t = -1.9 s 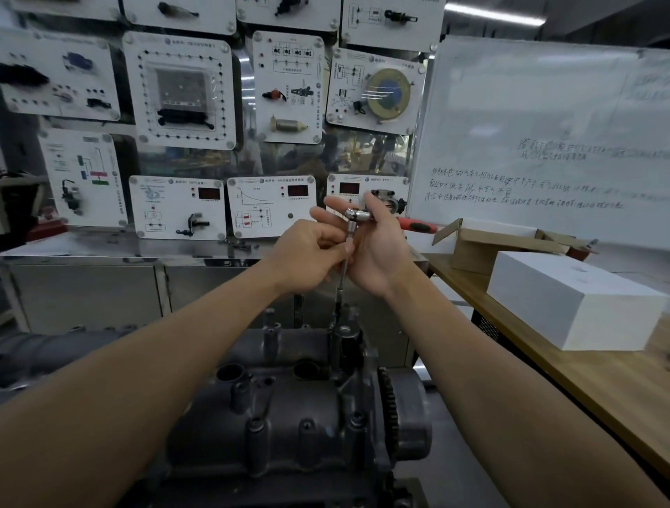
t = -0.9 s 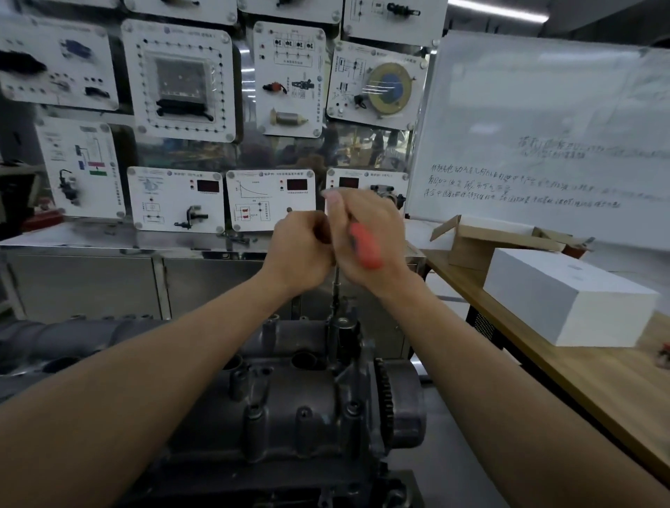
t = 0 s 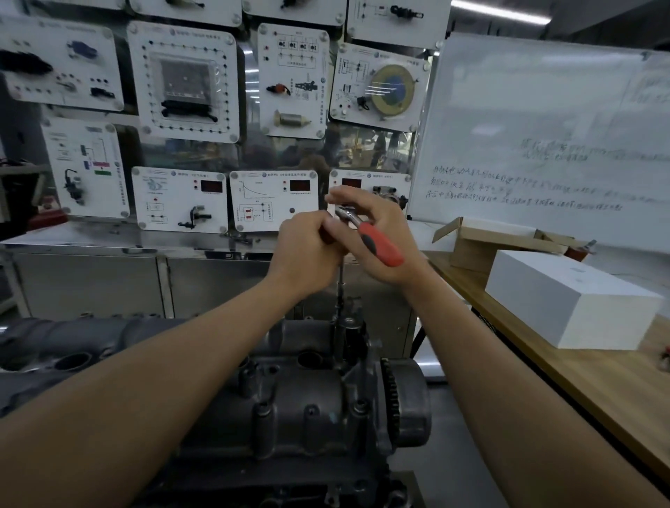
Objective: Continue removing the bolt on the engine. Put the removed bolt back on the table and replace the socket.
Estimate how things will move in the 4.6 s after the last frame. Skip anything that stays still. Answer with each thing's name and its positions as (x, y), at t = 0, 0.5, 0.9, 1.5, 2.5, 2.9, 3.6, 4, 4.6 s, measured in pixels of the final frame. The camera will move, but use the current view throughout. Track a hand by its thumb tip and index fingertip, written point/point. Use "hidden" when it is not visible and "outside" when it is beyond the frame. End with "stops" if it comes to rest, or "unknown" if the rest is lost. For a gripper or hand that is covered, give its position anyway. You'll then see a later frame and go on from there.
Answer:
red-handled ratchet wrench with extension: (360, 225) (293, 182) (257, 163) (508, 222) (590, 373) (573, 292) (372, 245) (176, 207) outside
long dark steel bolt: (339, 317) (335, 310) (338, 276) outside hidden hidden hidden hidden hidden
left hand: (340, 241)/(340, 249) (327, 197)/(323, 214) (304, 166)/(307, 172) (579, 254)/(571, 260) (649, 418)/(644, 422) (639, 338)/(624, 346) (292, 247)/(284, 291) (122, 270)/(126, 276) outside
right hand: (332, 219)/(333, 197) (325, 300)/(333, 305) (326, 275)/(354, 286) (628, 308)/(643, 353) outside (653, 297)/(644, 301) (287, 153)/(247, 185) (189, 128)/(16, 155) outside

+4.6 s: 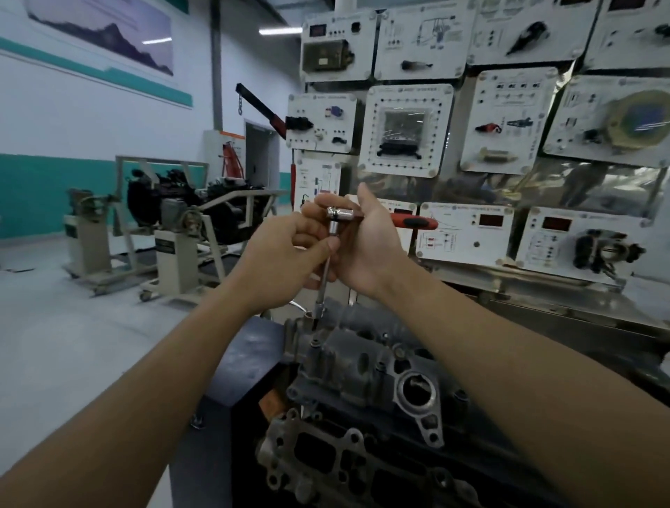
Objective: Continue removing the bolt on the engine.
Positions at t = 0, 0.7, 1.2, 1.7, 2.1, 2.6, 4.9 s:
red-handled ratchet wrench with extension: (358, 216) (350, 232) (359, 238) (366, 241) (356, 237) stops
left hand: (330, 241)/(329, 246) (328, 259)/(326, 261) (325, 278)/(335, 288) (337, 262)/(346, 271) (330, 261)/(349, 274) (330, 258)/(350, 268) (341, 260)/(352, 267)
right hand: (357, 185)/(310, 205) (344, 200)/(309, 223) (354, 211)/(313, 237) (333, 209)/(302, 223) (342, 208)/(306, 232) (349, 204)/(299, 213) unknown

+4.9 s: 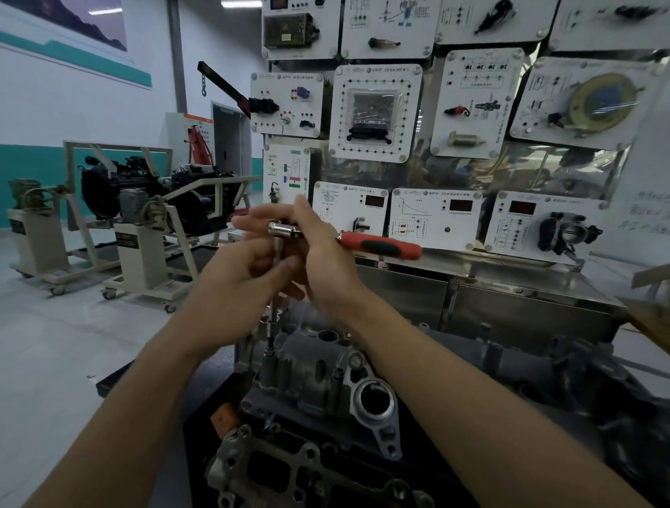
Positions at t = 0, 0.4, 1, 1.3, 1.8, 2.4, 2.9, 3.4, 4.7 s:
red-handled ratchet wrench with extension: (309, 235) (314, 233) (315, 230) (320, 235) (308, 229) (312, 232) (318, 243) (323, 232) (322, 240)
left hand: (292, 260)/(305, 268) (283, 268)/(298, 281) (282, 260)/(302, 268) (286, 259)/(289, 263) (284, 263)/(299, 271) (290, 254)/(295, 270) (293, 260)/(283, 270) (291, 264)/(305, 268) (293, 259)/(292, 269)

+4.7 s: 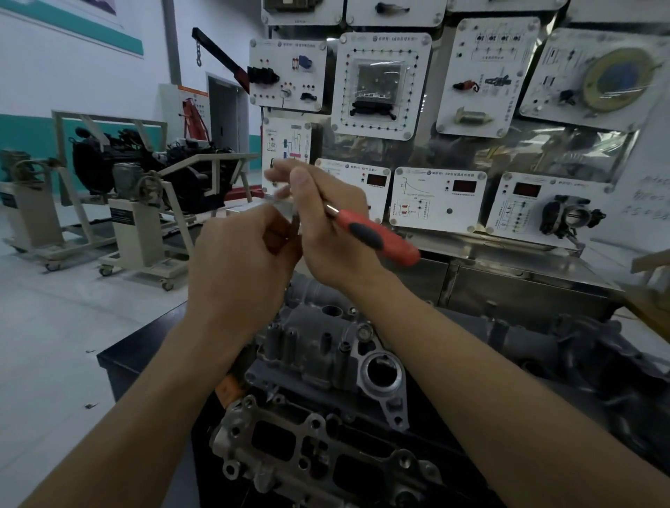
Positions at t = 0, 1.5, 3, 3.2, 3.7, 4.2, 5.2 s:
red-handled ratchet wrench with extension: (330, 211) (315, 212) (310, 210) (324, 198) (320, 196) (327, 204) (331, 197)
left hand: (300, 230)/(298, 240) (294, 238)/(296, 246) (296, 234)/(302, 253) (287, 204)/(312, 235) (280, 131)/(273, 222) (281, 163)/(303, 221) (303, 159)/(285, 222)
right hand: (301, 170)/(276, 170) (293, 167)/(287, 196) (280, 181)/(262, 164) (328, 159)/(254, 177) (308, 165)/(277, 199) (292, 172)/(273, 185) (324, 158)/(276, 219)

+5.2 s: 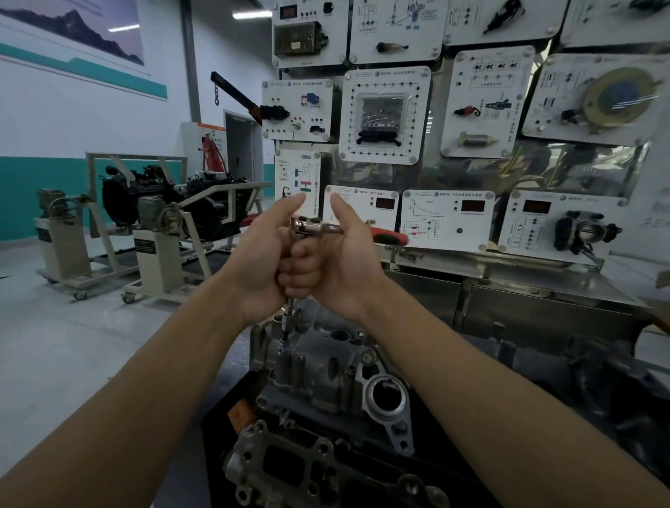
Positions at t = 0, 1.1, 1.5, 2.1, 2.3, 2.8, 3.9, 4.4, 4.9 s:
red-handled ratchet wrench with extension: (333, 228) (307, 232) (325, 218) (338, 222) (346, 223) (360, 240) (369, 247) (371, 248) (377, 254)
left hand: (306, 195)/(291, 254) (282, 180)/(346, 249) (266, 172)/(313, 254) (284, 187)/(327, 237) (310, 244)/(337, 254) (286, 338)/(299, 341) (310, 335)/(301, 340) (289, 344)/(295, 338) (284, 347)/(272, 351)
right hand: (326, 193)/(283, 251) (292, 225)/(279, 202) (283, 216)/(276, 227) (326, 187)/(285, 220) (345, 188)/(295, 206) (357, 209)/(313, 217) (362, 223)/(329, 228) (365, 226)/(336, 230) (370, 233)/(346, 236)

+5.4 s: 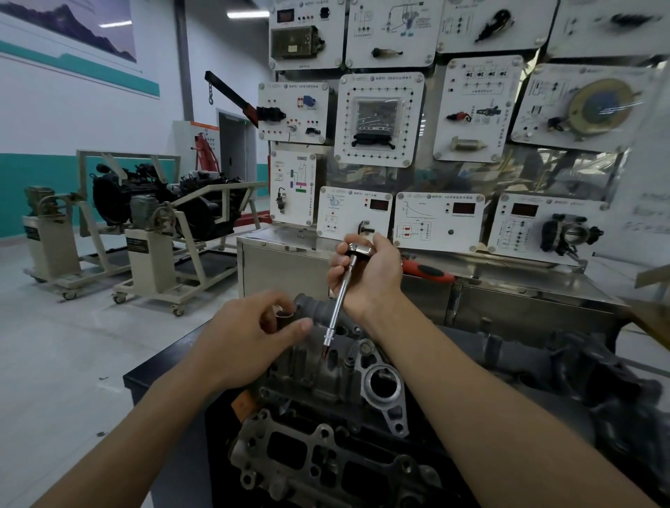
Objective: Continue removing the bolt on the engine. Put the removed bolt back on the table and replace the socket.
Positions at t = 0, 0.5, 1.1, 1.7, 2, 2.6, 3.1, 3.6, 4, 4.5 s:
red-handled ratchet wrench with extension: (375, 256) (375, 258) (374, 259) (406, 230) outside hidden hidden outside outside (466, 228)
long dark steel bolt: (287, 337) (293, 333) (282, 348) (307, 258) (638, 320) hidden outside hidden hidden hidden
left hand: (310, 322)/(295, 325) (305, 318)/(312, 320) (285, 341)/(255, 336) (292, 232)/(307, 237) (580, 274)/(587, 283) unknown
right hand: (369, 237)/(346, 238) (367, 241)/(344, 241) (366, 241)/(345, 242) (396, 214)/(380, 209) (642, 146)/(644, 149) unknown

